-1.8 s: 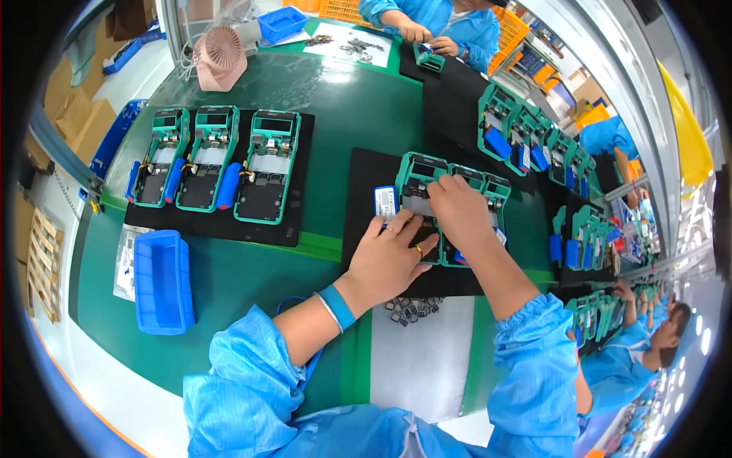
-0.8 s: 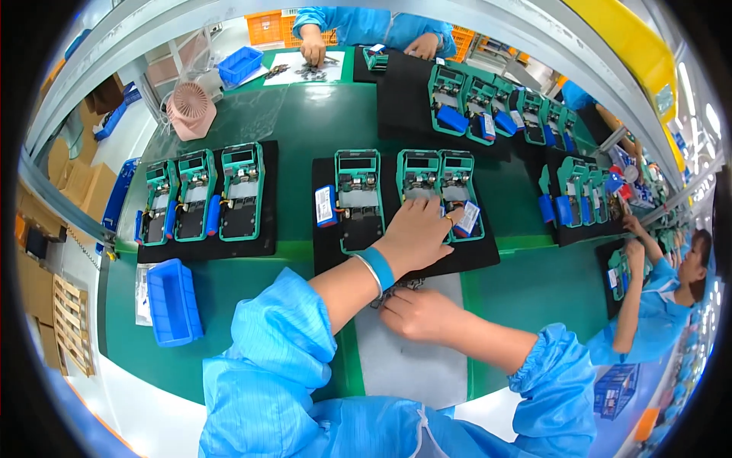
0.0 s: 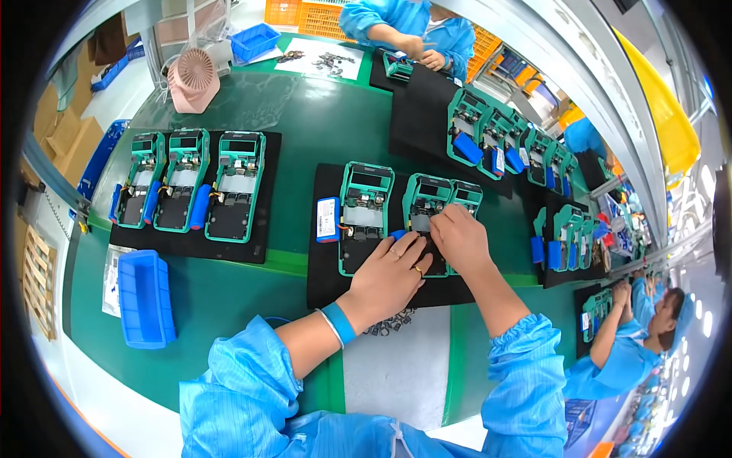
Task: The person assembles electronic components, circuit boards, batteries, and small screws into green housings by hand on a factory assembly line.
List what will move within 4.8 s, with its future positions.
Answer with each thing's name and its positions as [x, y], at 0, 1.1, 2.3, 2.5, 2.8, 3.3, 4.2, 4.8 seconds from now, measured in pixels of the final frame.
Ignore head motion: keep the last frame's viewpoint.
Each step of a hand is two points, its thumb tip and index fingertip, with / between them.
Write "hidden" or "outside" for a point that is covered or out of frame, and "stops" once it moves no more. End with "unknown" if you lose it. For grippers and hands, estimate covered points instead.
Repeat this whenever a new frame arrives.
green housing with circuit board: [465, 200] [465, 200] [465, 200] [465, 200] [465, 200] [465, 200] [470, 229] [459, 232]
blue battery pack: [469, 253] [469, 253] [469, 253] [469, 253] [469, 253] [469, 237] [452, 242] [441, 245]
left hand: [420, 282]/[430, 256] [423, 276]/[431, 254] [411, 274]/[421, 253] [406, 276]/[416, 254] [409, 278]/[415, 255] [464, 269]/[472, 245] [456, 277]/[476, 262] [457, 289]/[474, 264]
right hand: [436, 228]/[437, 227] [443, 227]/[443, 227] [422, 299]/[423, 294] [396, 337]/[393, 329] [395, 339]/[394, 332] [426, 344]/[428, 344] [442, 347]/[438, 336] [468, 240]/[469, 237]

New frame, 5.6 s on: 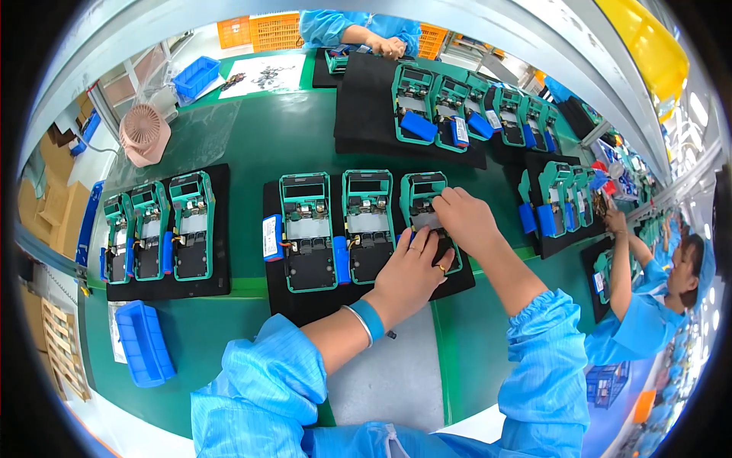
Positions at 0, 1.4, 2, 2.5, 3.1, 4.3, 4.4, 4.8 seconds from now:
black foam tray: [368, 246] [449, 323] [538, 319] [566, 308] [566, 308] hidden hidden hidden
green housing with circuit board: [308, 231] [398, 291] [513, 303] [533, 282] hidden hidden hidden hidden
green housing with circuit board: [369, 226] [453, 297] [548, 301] [555, 302] [555, 302] hidden hidden hidden
green housing with circuit board: [427, 220] [497, 290] [571, 289] [575, 291] [575, 291] hidden hidden hidden
black foam tray: [409, 110] [409, 110] [409, 110] [409, 110] [404, 147] [363, 228] stops
green housing with circuit board: [413, 104] [413, 104] [413, 104] [413, 104] [404, 136] [370, 246] stops
green housing with circuit board: [451, 113] [451, 113] [451, 113] [451, 113] [444, 141] [430, 224] stops
green housing with circuit board: [477, 101] [477, 101] [477, 101] [477, 101] [475, 136] [465, 190] stops
blue battery pack: [409, 238] [474, 315] [563, 309] [570, 312] [570, 312] hidden hidden hidden
blue battery pack: [419, 126] [419, 126] [419, 126] [419, 126] [406, 137] [388, 304] [392, 298] [351, 277]
blue battery pack: [460, 132] [460, 132] [460, 132] [460, 132] [451, 141] [443, 264] stops
blue battery pack: [480, 126] [480, 126] [480, 126] [480, 126] [477, 136] [474, 235] stops
left hand: [440, 278]/[451, 251] [360, 352]/[342, 315] [496, 362]/[479, 326] [377, 208]/[363, 190] [324, 142]/[324, 149] [368, 311]/[375, 273] [393, 307]/[404, 270] [353, 238]/[352, 213]
right hand: [447, 217]/[445, 211] [512, 328]/[516, 319] [552, 346]/[556, 338] [471, 202]/[485, 186] [472, 157]/[471, 160] [395, 336]/[399, 328] [389, 335]/[393, 328] [414, 338]/[409, 331]

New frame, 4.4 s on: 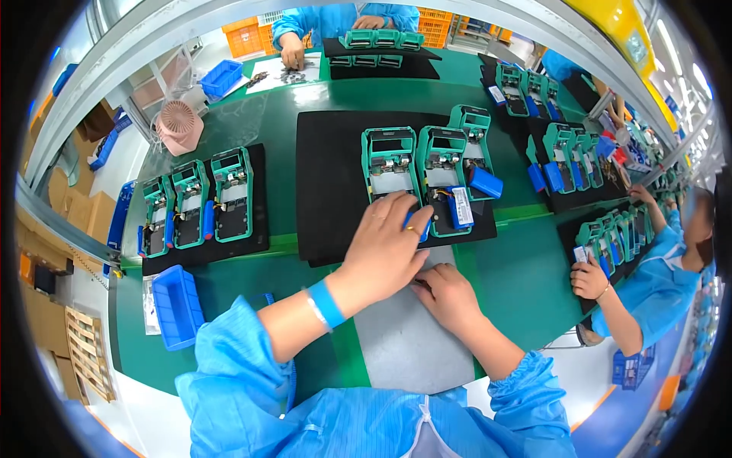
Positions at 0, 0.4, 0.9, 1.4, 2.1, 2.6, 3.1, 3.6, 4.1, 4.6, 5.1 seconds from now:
green housing with circuit board: [391, 181] [391, 181] [397, 187] [360, 170] [364, 169] [365, 169] [366, 171] [340, 164] [333, 162] stops
blue battery pack: [416, 224] [379, 198] [309, 185] [309, 185] [309, 185] [309, 185] [309, 185] [298, 180] stops
blue battery pack: [460, 207] [460, 207] [460, 207] [460, 207] [460, 207] [460, 207] [460, 207] [460, 207] [464, 212] [447, 218] hidden
left hand: [419, 250]/[426, 211] [379, 180]/[377, 160] [387, 145]/[380, 126] [346, 133]/[342, 113] [358, 130]/[349, 110] [358, 129]/[349, 109] [355, 132]/[347, 111] [321, 124]/[310, 100] [460, 229]/[471, 187] [448, 232]/[450, 200] [437, 238]/[446, 200]
right hand: [418, 289]/[422, 281] [442, 291]/[437, 284] [436, 292]/[435, 288] [388, 188]/[388, 184] [388, 177]/[381, 168] [390, 177]/[384, 170] [386, 163]/[384, 159] [413, 280]/[410, 273] [418, 296]/[411, 284] [420, 307]/[419, 302] [463, 236]/[462, 233]

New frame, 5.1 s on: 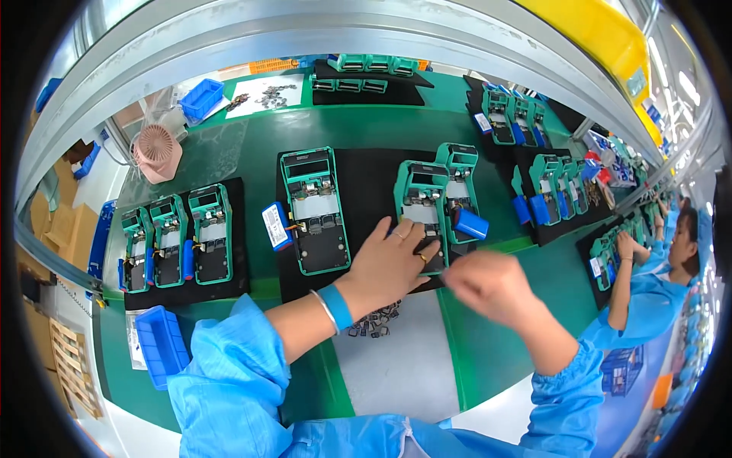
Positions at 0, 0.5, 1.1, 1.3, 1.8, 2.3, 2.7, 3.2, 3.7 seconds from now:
green housing with circuit board: [422, 214] [401, 202] [397, 205] [399, 201] [390, 201] [404, 196] stops
blue battery pack: [471, 224] [471, 224] [471, 224] [471, 224] [471, 224] [482, 229] [474, 200] [425, 204] [420, 202]
left hand: [423, 280]/[433, 242] [414, 268]/[426, 232] [416, 271]/[425, 233] [415, 265]/[423, 228] [401, 264]/[406, 226] [473, 251]/[483, 219] [479, 212]/[469, 192] [424, 189]/[435, 156] [456, 256]/[460, 219]
right hand: [449, 283]/[449, 281] [425, 210]/[423, 204] [425, 201]/[425, 198] [425, 195]/[427, 193] [395, 337]/[390, 325] [414, 329]/[420, 324] [425, 328]/[422, 322] [420, 338]/[424, 333] [480, 218]/[482, 212]

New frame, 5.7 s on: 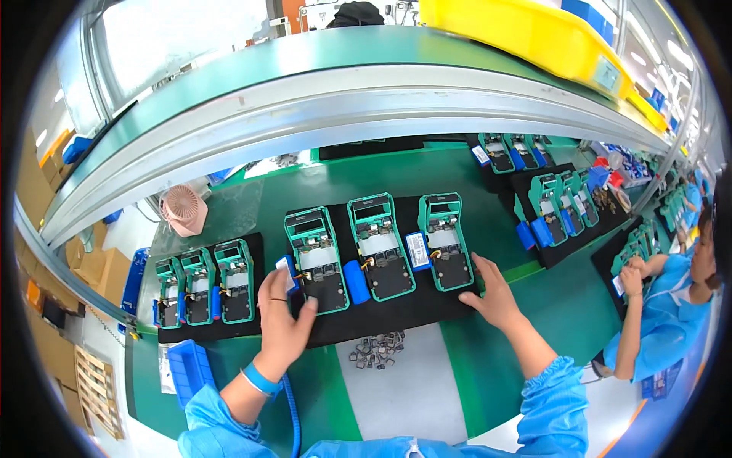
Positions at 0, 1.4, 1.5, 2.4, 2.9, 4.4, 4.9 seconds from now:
black foam tray: [383, 273] [537, 334] [553, 324] hidden hidden hidden hidden
green housing with circuit board: [317, 260] [536, 336] [548, 326] hidden hidden hidden hidden
green housing with circuit board: [381, 246] [570, 317] [580, 307] hidden hidden hidden hidden
green housing with circuit board: [445, 240] [588, 292] [595, 286] hidden hidden hidden hidden
blue battery pack: [287, 275] [515, 353] [528, 339] hidden hidden hidden hidden
blue battery pack: [357, 282] [563, 345] [572, 331] hidden hidden hidden hidden
blue battery pack: [417, 251] [571, 304] [581, 297] hidden hidden hidden hidden
blue battery pack: hidden [349, 300] [349, 300] [365, 300] [348, 292] [295, 291] [295, 291]
left hand: [316, 302]/[297, 271] [511, 376]/[500, 352] [525, 363]/[516, 339] [379, 340]/[378, 318] [343, 274]/[337, 263] [371, 330]/[366, 301] [369, 330]/[365, 301]
right hand: [460, 294]/[472, 255] [576, 337]/[572, 331] [568, 344]/[564, 338] [402, 364]/[397, 358] [411, 360]/[416, 356] [366, 276]/[362, 273] [365, 274]/[359, 271]

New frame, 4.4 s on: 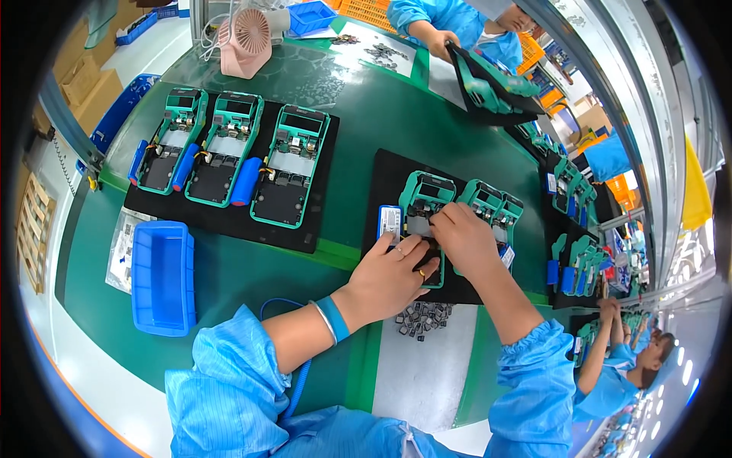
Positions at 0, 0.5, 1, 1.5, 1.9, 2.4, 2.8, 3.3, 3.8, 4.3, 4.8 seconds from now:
green housing with circuit board: [478, 206] [478, 206] [478, 206] [478, 206] [467, 221] [471, 231] [460, 234] [459, 235] [455, 230] [458, 228] [455, 224]
blue battery pack: [484, 257] [484, 257] [484, 257] [484, 257] [475, 258] hidden hidden hidden hidden hidden [424, 237]
left hand: [422, 292]/[436, 261] [419, 291]/[434, 260] [420, 291]/[436, 260] [434, 284]/[452, 253] [473, 279]/[485, 258] [452, 284]/[475, 244] [449, 291]/[469, 264] [450, 292]/[467, 265] [446, 287]/[465, 260] [462, 283]/[480, 256] [490, 282]/[502, 260]
right hand: [441, 233]/[442, 228] [440, 231]/[439, 225] [444, 224]/[444, 220] [418, 340]/[423, 336] [414, 347]/[421, 344] [427, 341]/[429, 337] [475, 246]/[478, 246] [471, 243]/[473, 241] [470, 263]/[477, 262] [438, 323]/[446, 324] [455, 335]/[459, 336]

